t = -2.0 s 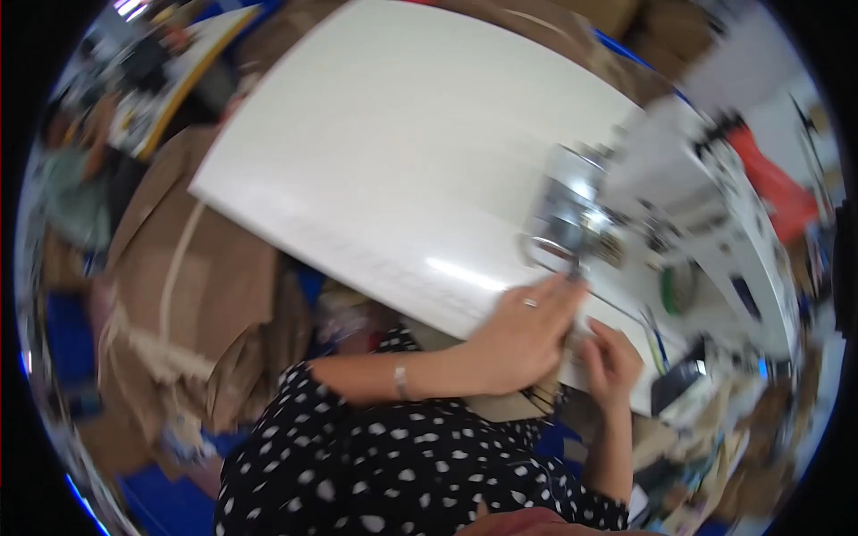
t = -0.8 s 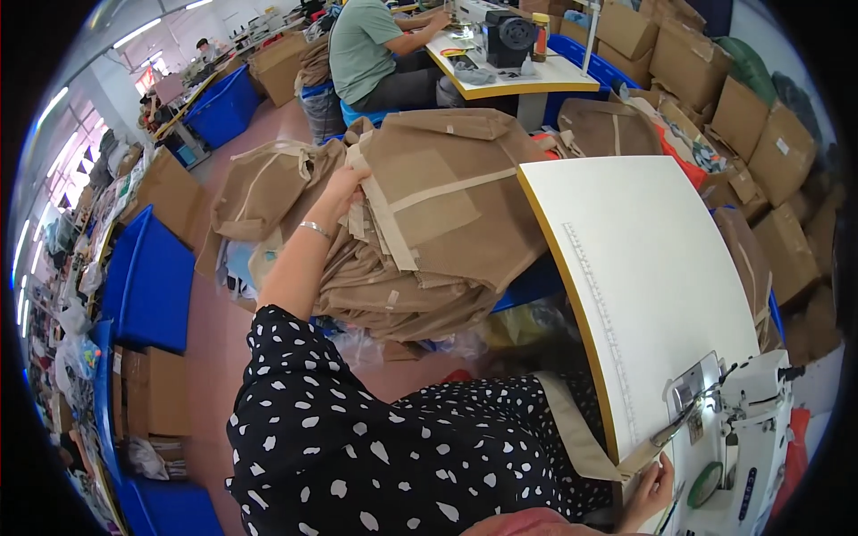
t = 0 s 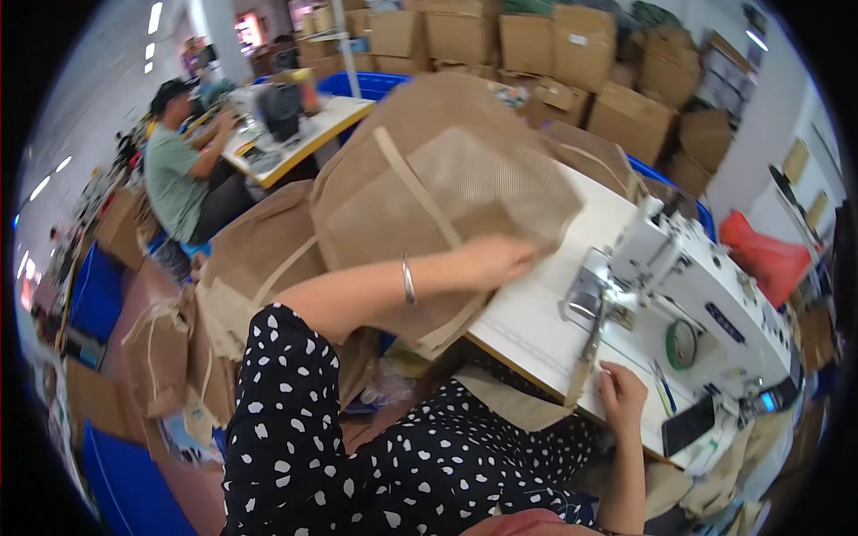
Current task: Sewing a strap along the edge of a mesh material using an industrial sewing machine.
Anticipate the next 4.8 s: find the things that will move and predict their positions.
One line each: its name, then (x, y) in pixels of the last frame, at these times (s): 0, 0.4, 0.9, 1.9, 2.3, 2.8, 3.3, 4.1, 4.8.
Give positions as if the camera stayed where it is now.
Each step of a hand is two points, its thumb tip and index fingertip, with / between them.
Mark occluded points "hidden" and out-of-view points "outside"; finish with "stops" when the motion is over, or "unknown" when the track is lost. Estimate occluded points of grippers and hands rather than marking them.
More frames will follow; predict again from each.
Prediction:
brown mesh bag: (436, 188) (496, 220) (481, 215) (476, 205) (492, 180) (488, 193) (503, 207) (524, 199) (538, 204)
left hand: (526, 269)/(529, 254) (518, 314)/(529, 291) (503, 294)/(516, 283) (502, 125)/(516, 120) (485, 123)/(505, 107) (455, 295)/(472, 285) (475, 321)/(490, 310) (494, 299)/(516, 280) (514, 318)/(537, 301)
right hand: (605, 378)/(604, 368) (602, 379)/(602, 369) (595, 358)/(595, 344) (554, 273)/(549, 277) (565, 250)/(560, 253) (567, 289)/(567, 252) (512, 290)/(506, 264) (541, 306)/(544, 278) (557, 299)/(557, 294)

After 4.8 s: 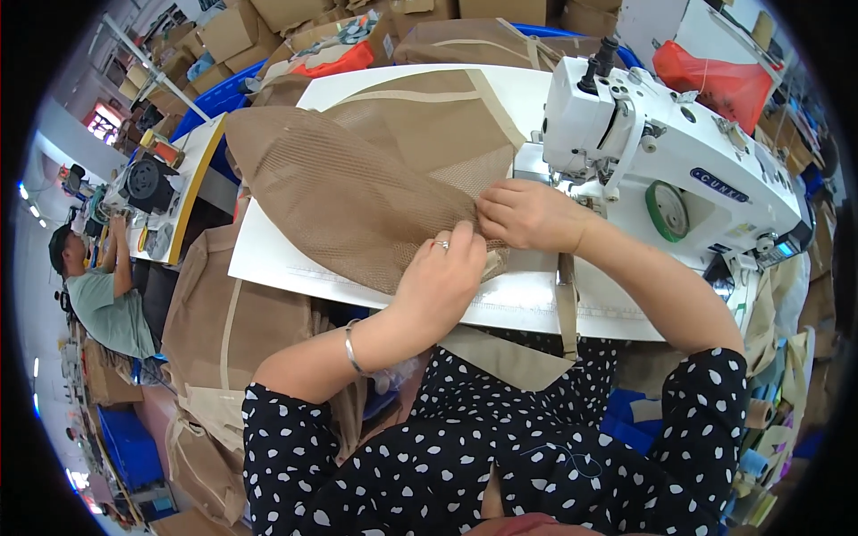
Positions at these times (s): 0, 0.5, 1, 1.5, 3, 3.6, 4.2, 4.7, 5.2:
brown mesh bag: (375, 172) (386, 182) (403, 163) (424, 156) (425, 156) (428, 155) (436, 158) (431, 168) (432, 157)
left hand: (460, 271)/(476, 240) (479, 275)/(489, 231) (503, 243)/(510, 208) (524, 241)/(534, 211) (530, 243)/(544, 204) (526, 239)/(543, 208) (526, 265)/(549, 242) (541, 286)/(554, 264) (541, 277)/(553, 254)
right hand: (499, 223)/(496, 218) (520, 238)/(506, 229) (592, 226)/(584, 218) (582, 222)/(576, 210) (584, 223)/(568, 205) stops

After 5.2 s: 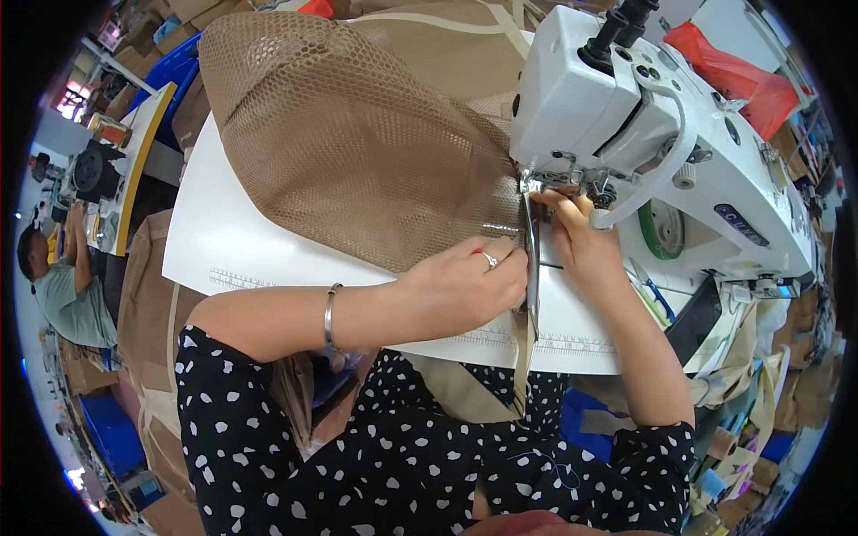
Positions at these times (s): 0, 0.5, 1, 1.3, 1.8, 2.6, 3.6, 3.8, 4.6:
brown mesh bag: (369, 134) (373, 127) (385, 118) (391, 127) (412, 66) (373, 89) (354, 114) (351, 115) (351, 126)
left hand: (498, 292)/(517, 266) (496, 292)/(513, 263) (474, 288)/(494, 265) (436, 288)/(438, 274) (472, 213)/(472, 157) (410, 271)/(417, 238) (477, 317)/(506, 291) (483, 319)/(514, 295) (491, 314)/(516, 292)
right hand: (563, 222)/(542, 196) (560, 223)/(542, 199) (558, 226)/(542, 199) (500, 295)/(491, 258) (511, 268)/(526, 262) (505, 295)/(513, 282) (553, 232)/(529, 205) (558, 225)/(539, 201) (562, 218)/(547, 195)

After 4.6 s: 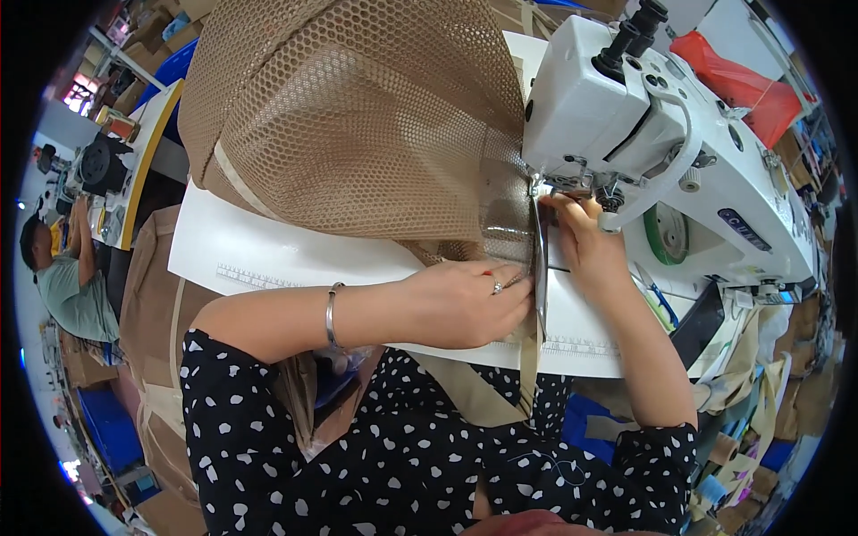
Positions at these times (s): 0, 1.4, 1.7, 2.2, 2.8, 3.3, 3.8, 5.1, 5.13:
brown mesh bag: (362, 127) (394, 66) (391, 67) (400, 64) (420, 55) (439, 54) (437, 74) (276, 105) (276, 105)
left hand: (497, 315)/(521, 294) (499, 244)/(521, 239) (496, 243)/(518, 238) (499, 228)/(521, 225) (494, 194)/(516, 191) (498, 167)/(516, 161) (487, 155)/(495, 147) (442, 141)/(435, 136) (442, 141)/(435, 136)

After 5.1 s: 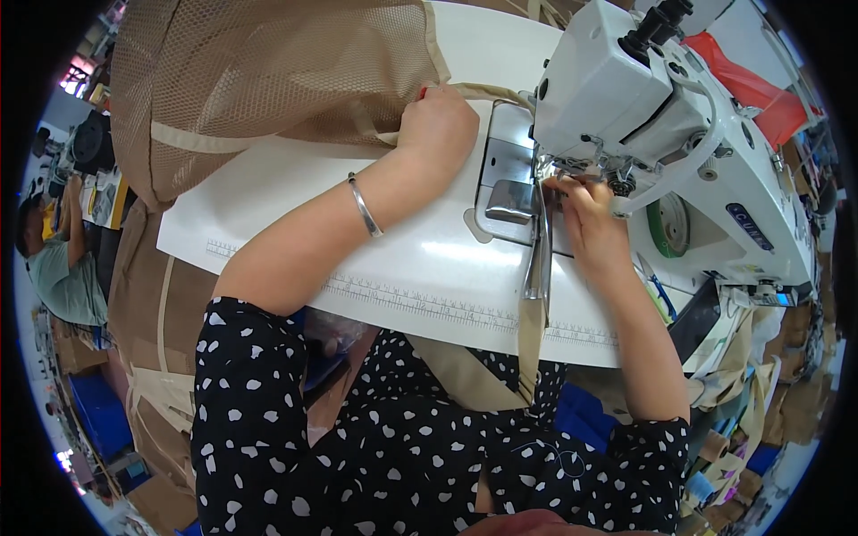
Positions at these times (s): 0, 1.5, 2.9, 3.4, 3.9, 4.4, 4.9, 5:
left hand: (444, 121)/(438, 115) (447, 128)/(437, 122) (489, 159)/(514, 157) (490, 159)/(515, 156) (492, 159)/(516, 153) stops

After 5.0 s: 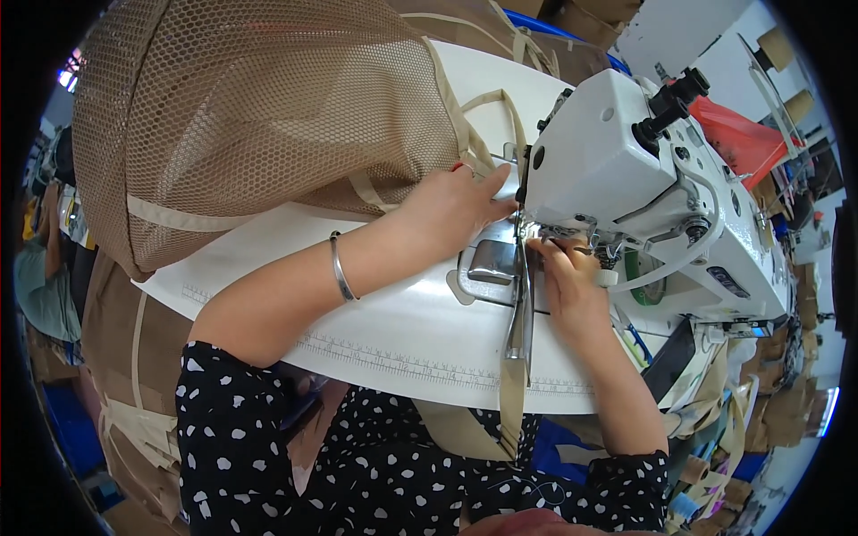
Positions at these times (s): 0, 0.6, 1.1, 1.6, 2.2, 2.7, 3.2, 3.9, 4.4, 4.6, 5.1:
brown mesh bag: (255, 123) (255, 124) (254, 125) (255, 125) (255, 127) (255, 125) (253, 127) (212, 115) (150, 116) (161, 116) (252, 121)
left hand: (478, 214)/(502, 208) (477, 214)/(503, 207) (475, 214)/(503, 207) (472, 214)/(503, 204) (474, 213)/(503, 206) (476, 213)/(504, 205) (476, 214)/(504, 207) (385, 155)/(411, 116) (297, 84)/(306, 70) (306, 97)/(318, 81) (457, 188)/(484, 185)

